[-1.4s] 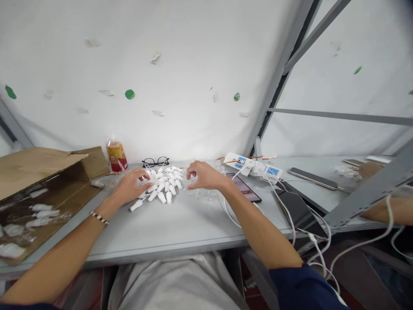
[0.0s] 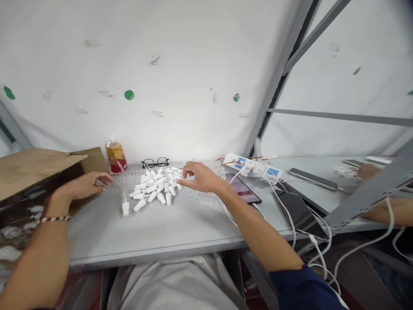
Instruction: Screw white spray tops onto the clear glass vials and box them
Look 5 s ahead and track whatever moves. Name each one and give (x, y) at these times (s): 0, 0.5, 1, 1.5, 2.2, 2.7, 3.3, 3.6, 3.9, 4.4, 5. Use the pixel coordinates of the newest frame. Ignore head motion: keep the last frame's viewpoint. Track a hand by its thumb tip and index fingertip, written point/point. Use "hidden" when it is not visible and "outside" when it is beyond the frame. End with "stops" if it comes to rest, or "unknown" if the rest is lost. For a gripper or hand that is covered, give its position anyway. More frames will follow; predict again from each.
clear glass vial: (123, 196) (125, 203) (127, 210) (134, 190) (174, 185) (175, 184) (176, 187) (176, 186) (176, 186) (174, 188) (172, 188)
white spray top: (125, 208) (130, 216) (139, 220) (148, 185) (151, 184) (153, 183) (152, 189) (154, 187) stops
left hand: (113, 191)/(112, 185) (120, 207)/(129, 203) (121, 221)/(132, 214) (140, 198)/(138, 195) (163, 191)/(165, 185) (159, 186)/(157, 183) (157, 186)/(154, 193) (159, 189)/(161, 182) (158, 185)/(160, 182) (162, 192)/(161, 184) (154, 177)/(141, 194)
right hand: (178, 182)/(187, 181) (177, 183)/(187, 182) (176, 185)/(186, 184) (174, 186)/(183, 183) (166, 195)/(167, 183) (165, 192)/(172, 186) (166, 196)/(176, 191) (167, 194)/(176, 188) (166, 194)/(175, 188) (165, 193)/(163, 184) (163, 192)/(161, 185)

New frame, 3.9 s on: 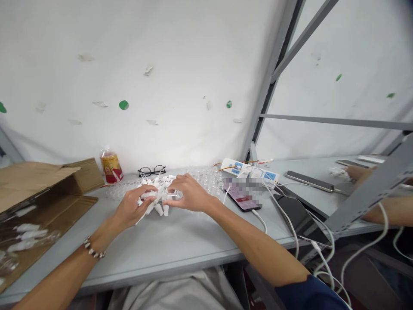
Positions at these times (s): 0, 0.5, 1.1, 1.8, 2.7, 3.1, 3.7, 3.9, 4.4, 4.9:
clear glass vial: (173, 195) (171, 198) (169, 198) (183, 177) (181, 183) (180, 187) hidden hidden hidden hidden
white spray top: (150, 195) (150, 197) (152, 197) (126, 182) (127, 183) (129, 183) (133, 190) (152, 194) (157, 196) (155, 200)
left hand: (154, 196)/(156, 192) (158, 203)/(158, 194) (150, 188)/(136, 206) (124, 176)/(115, 194) (126, 176)/(116, 194) (127, 177)/(118, 195) (139, 184)/(130, 196) (152, 194)/(146, 200) (156, 199)/(157, 196) (153, 193)/(148, 211)
right hand: (163, 205)/(172, 198) (161, 204)/(159, 195) (160, 203)/(157, 196) (175, 176)/(175, 164) (171, 188)/(170, 180) (172, 194)/(169, 187) (168, 191)/(169, 177) (160, 199)/(165, 188) (159, 202)/(166, 197) (156, 205)/(160, 201)

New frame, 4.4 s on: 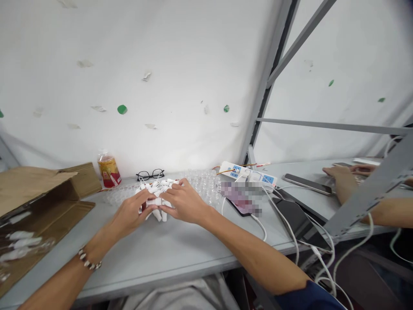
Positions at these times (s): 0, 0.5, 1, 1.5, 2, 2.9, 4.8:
white spray top: (155, 201) (153, 206) (155, 207) (153, 213) (152, 205) (158, 204) (168, 196)
left hand: (154, 205)/(155, 201) (151, 198)/(145, 217) (156, 205)/(151, 215) (154, 201)/(145, 217) (150, 195)/(137, 212) (124, 196)/(118, 200) (57, 200)/(42, 206)
right hand: (157, 207)/(164, 202) (154, 211)/(158, 206) (156, 210)/(161, 209) (149, 220)/(160, 215) (151, 212)/(162, 209) (156, 208)/(162, 205) (164, 199)/(163, 192)

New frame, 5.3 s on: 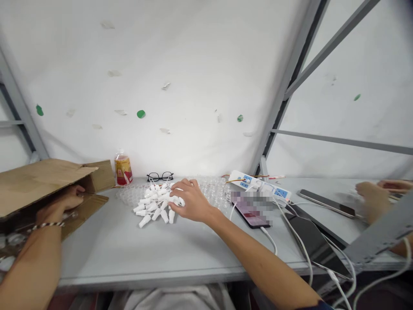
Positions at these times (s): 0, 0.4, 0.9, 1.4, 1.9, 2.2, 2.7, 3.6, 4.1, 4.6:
clear glass vial: hidden (96, 183) (173, 197) (170, 205) (173, 205) (171, 209) (171, 207) (172, 206) (175, 201) (176, 203)
white spray top: hidden hidden (174, 181) (158, 198) (160, 204) (159, 207) (158, 206) (144, 196) (160, 202) (162, 205)
right hand: (169, 203)/(170, 200) (166, 206)/(168, 200) (173, 190)/(169, 199) (161, 210)/(163, 204) (162, 209)/(167, 206) (165, 212)/(169, 210) (163, 210)/(164, 207) (163, 206)/(169, 208) (160, 200)/(167, 211) (162, 203)/(175, 214)

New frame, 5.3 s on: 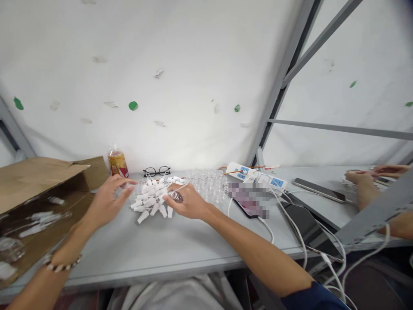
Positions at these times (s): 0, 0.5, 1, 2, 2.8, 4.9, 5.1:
clear glass vial: (176, 196) (175, 197) (176, 198) (179, 190) (199, 167) hidden hidden
left hand: (134, 186)/(135, 185) (123, 193)/(119, 195) (120, 198)/(118, 202) (167, 193)/(165, 190) (147, 180)/(145, 178) (93, 197)/(83, 200) unknown
right hand: (165, 198)/(172, 203) (165, 198)/(172, 203) (165, 200)/(175, 204) (165, 192)/(170, 196) (191, 164)/(191, 164) (180, 187)/(188, 189) (180, 188)/(188, 190)

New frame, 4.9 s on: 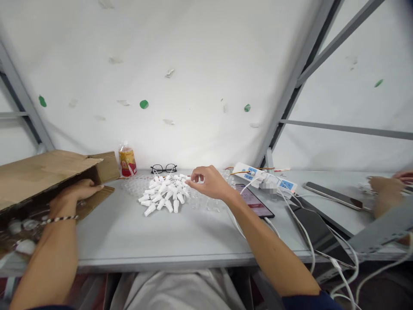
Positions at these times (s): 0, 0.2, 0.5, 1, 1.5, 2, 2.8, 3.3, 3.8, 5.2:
clear glass vial: hidden hidden (132, 167) (186, 187) (186, 191) (184, 193) (184, 189) (186, 187) (194, 187) (202, 174)
white spray top: hidden hidden (120, 173) (168, 185) (170, 188) (174, 191) (174, 186) (164, 180) (184, 181) (192, 173)
right hand: (186, 183)/(194, 185) (186, 184)/(193, 186) (183, 185)/(189, 182) (178, 190)/(178, 186) (176, 195)/(182, 195) (178, 194)/(181, 194) (180, 189)/(181, 191) (178, 188)/(185, 192) (179, 187)/(181, 196) (186, 173)/(192, 182)

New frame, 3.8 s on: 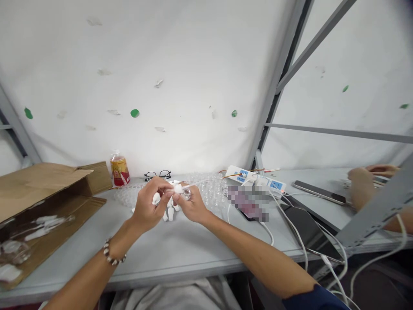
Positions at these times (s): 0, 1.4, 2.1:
clear glass vial: (187, 194) (194, 180) (188, 188)
white spray top: (177, 189) (185, 180) (179, 187)
left hand: (172, 192)/(173, 192) (172, 212)/(172, 220) (117, 196)/(113, 198)
right hand: (171, 195)/(175, 203) (179, 180)/(185, 189) (174, 187)/(191, 195)

